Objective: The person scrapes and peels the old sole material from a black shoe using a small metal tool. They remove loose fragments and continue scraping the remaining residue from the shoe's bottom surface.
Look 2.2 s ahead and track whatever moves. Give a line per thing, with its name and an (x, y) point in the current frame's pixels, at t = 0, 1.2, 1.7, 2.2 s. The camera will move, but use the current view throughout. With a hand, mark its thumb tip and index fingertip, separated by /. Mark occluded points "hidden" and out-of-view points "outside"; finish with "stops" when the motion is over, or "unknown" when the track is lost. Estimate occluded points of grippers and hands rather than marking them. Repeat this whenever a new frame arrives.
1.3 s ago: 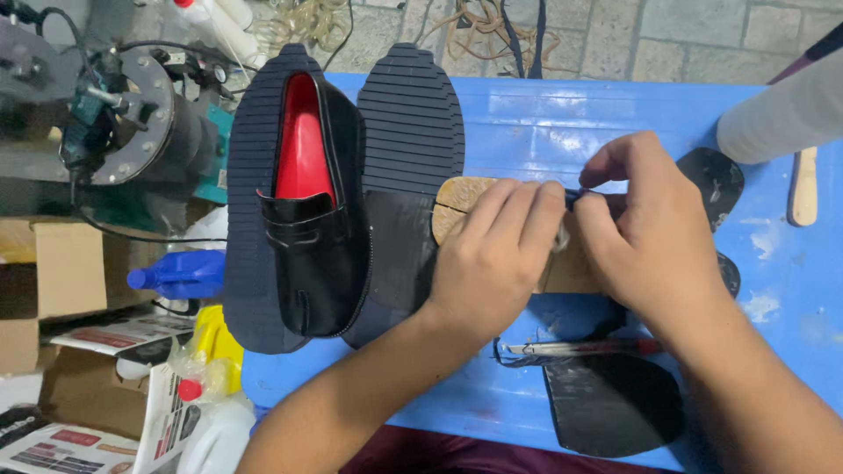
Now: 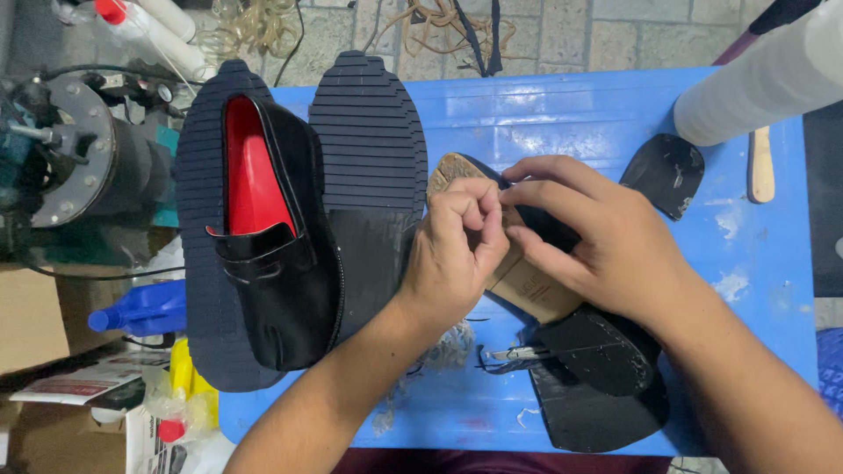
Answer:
black shoe with worn tan sole: (543, 279) (528, 261) (539, 261) (527, 264)
left hand: (503, 214)/(472, 209) (501, 200)/(492, 191) (489, 193)/(485, 179) (526, 194)/(522, 182)
right hand: (517, 238)/(511, 198) (528, 208)/(519, 174) (521, 234)/(509, 154) (508, 223)/(519, 132)

